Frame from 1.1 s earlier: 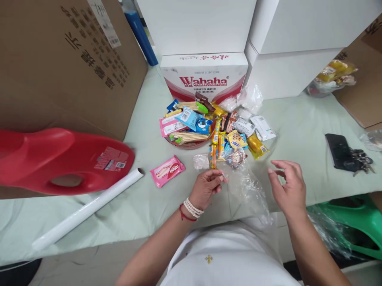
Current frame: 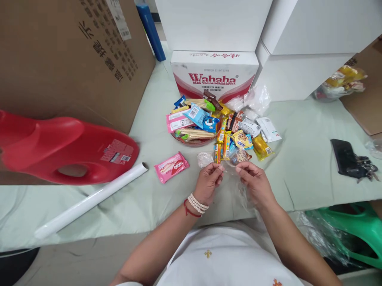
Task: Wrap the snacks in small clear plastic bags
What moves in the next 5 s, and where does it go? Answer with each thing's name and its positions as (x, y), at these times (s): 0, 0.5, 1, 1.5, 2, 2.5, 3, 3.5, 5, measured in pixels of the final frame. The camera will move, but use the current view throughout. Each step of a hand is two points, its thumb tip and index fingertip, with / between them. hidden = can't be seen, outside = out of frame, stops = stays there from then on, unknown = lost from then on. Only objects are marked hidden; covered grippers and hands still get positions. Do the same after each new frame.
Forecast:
clear plastic wrap: (240, 186) (243, 184) (252, 185) (249, 189) (251, 193) (245, 200) (241, 193) (241, 191) (228, 185)
brown and yellow cookie packets: (241, 149) (241, 149) (241, 149) (241, 149) (241, 149) (238, 155) (249, 136) (259, 145) (237, 187)
left hand: (226, 166)/(222, 171) (203, 170)/(197, 165) (230, 201)/(236, 207) (223, 197)/(215, 201) (214, 222)/(221, 186) (215, 231)/(222, 190) (213, 194)/(218, 183) (212, 189)/(216, 174) (196, 179)/(192, 174)
right hand: (237, 168)/(238, 169) (276, 161)/(279, 165) (275, 160)/(278, 164) (275, 164)/(272, 157) (265, 166)/(261, 166) (245, 162)/(232, 159) (249, 144)/(253, 137) (256, 155)/(255, 140) (258, 182)/(253, 182)

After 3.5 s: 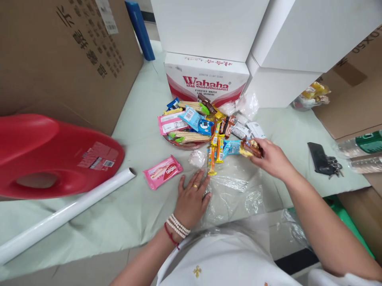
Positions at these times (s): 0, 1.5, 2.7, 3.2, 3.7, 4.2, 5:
clear plastic wrap: (236, 193) (222, 188) (227, 189) (226, 191) (226, 193) (220, 192) (239, 191)
brown and yellow cookie packets: (251, 148) (231, 190) (230, 189) (229, 191) (228, 193) (227, 192) (240, 191)
left hand: (207, 193)/(210, 177) (191, 184)/(186, 179) (227, 198)/(232, 199) (220, 186)/(222, 158) (216, 180)/(226, 173) (203, 200)/(205, 185) (232, 193)/(236, 182)
right hand: (249, 157)/(247, 143) (251, 183)/(247, 184) (240, 199)/(226, 196) (235, 202)/(226, 202) (239, 198)/(226, 193) (238, 202)/(224, 196) (250, 189)/(251, 184)

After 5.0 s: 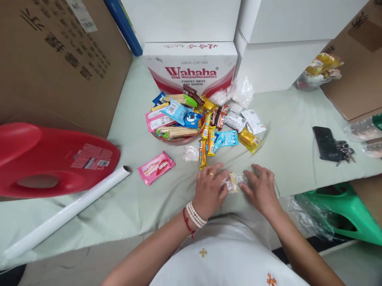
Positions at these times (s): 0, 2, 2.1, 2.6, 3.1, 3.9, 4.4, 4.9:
clear plastic wrap: (233, 183) (270, 94) stops
brown and yellow cookie packets: (233, 183) (270, 94) stops
clear plastic wrap: (236, 107) (236, 88) (234, 86) (233, 149) (233, 162) (230, 159) (228, 159) (228, 169)
right hand: (244, 180)/(245, 175) (234, 90)/(235, 87) (237, 90)/(237, 92) (239, 149)/(239, 151) (236, 162)/(236, 166) (253, 157)/(255, 159) (235, 160)/(236, 164) (242, 170)/(243, 173)

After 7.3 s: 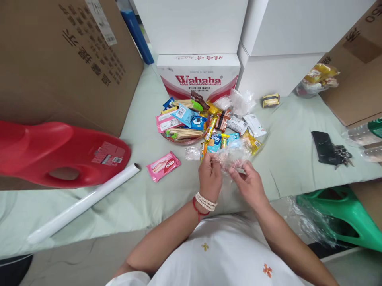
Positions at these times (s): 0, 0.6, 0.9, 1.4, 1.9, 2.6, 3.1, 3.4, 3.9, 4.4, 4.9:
clear plastic wrap: (232, 159) (215, 164) (221, 187) (221, 181) (218, 180) (218, 178) (216, 176) stops
left hand: (218, 153)/(217, 163) (221, 173)/(219, 176) (210, 176)/(206, 181) (207, 198)/(214, 198) (215, 201)/(221, 202) (230, 213)/(229, 200) (225, 208)/(226, 199) (233, 211)/(227, 198) (227, 197)/(228, 197) (226, 195)/(225, 200) (224, 193)/(221, 193)
right hand: (237, 165)/(236, 165) (230, 163)/(230, 168) (232, 164)/(233, 169) (245, 171)/(245, 175) (235, 200)/(236, 205) (237, 200)/(240, 207) (237, 199)/(237, 203) (235, 195)/(236, 199) (231, 197)/(232, 202) (229, 195)/(231, 199) (232, 197)/(235, 202)

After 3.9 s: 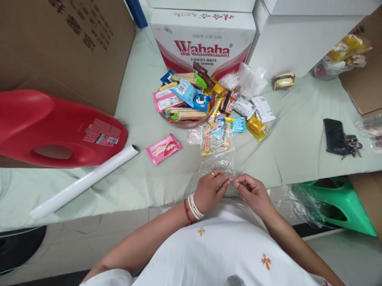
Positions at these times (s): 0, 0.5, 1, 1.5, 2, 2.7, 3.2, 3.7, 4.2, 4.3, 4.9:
clear plastic wrap: (217, 160) (217, 160) (216, 159) (220, 162) (226, 176) (232, 172) (233, 166) (226, 171) (223, 174) (226, 173) (240, 172)
left hand: (229, 182)/(231, 182) (229, 180)/(228, 185) (227, 178)/(223, 179) (224, 175)/(221, 178) (215, 175)/(211, 180) (224, 162)/(221, 160) (219, 160)/(216, 165) (208, 160)/(208, 162) (190, 173)/(189, 168) (195, 177)/(202, 169) (219, 194)/(216, 168)
right hand: (235, 183)/(235, 187) (233, 181)/(233, 185) (235, 183)/(237, 188) (235, 184)/(238, 188) (233, 175)/(233, 169) (237, 163)/(239, 167) (251, 177)/(249, 168) (243, 152)/(243, 157) (262, 156)/(261, 161) (260, 156)/(259, 160) (257, 136)/(257, 138)

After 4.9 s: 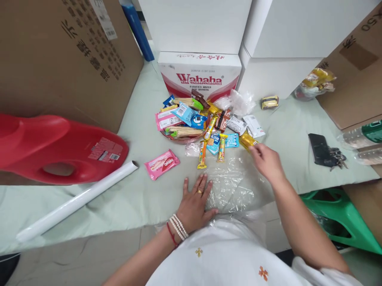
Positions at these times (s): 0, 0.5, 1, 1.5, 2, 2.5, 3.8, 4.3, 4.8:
clear plastic wrap: (234, 185) (224, 193) (222, 188) (222, 188) (222, 188) (222, 188) (218, 188) (215, 185) (220, 180)
yellow snack bars: (211, 145) (207, 149) (224, 133) (214, 122) (223, 119) (215, 176) (223, 180) stops
left hand: (216, 209)/(212, 182) (217, 211)/(214, 183) (212, 201)/(214, 184) (213, 201)/(213, 183) (209, 192)/(208, 174) unknown
right hand: (249, 150)/(250, 153) (207, 148)/(213, 150) (219, 130)/(222, 134) (210, 129)/(218, 121) (227, 130)/(230, 126) (224, 184)/(221, 177) (238, 217)/(231, 201) (234, 172)/(234, 175) (230, 166)/(232, 168)

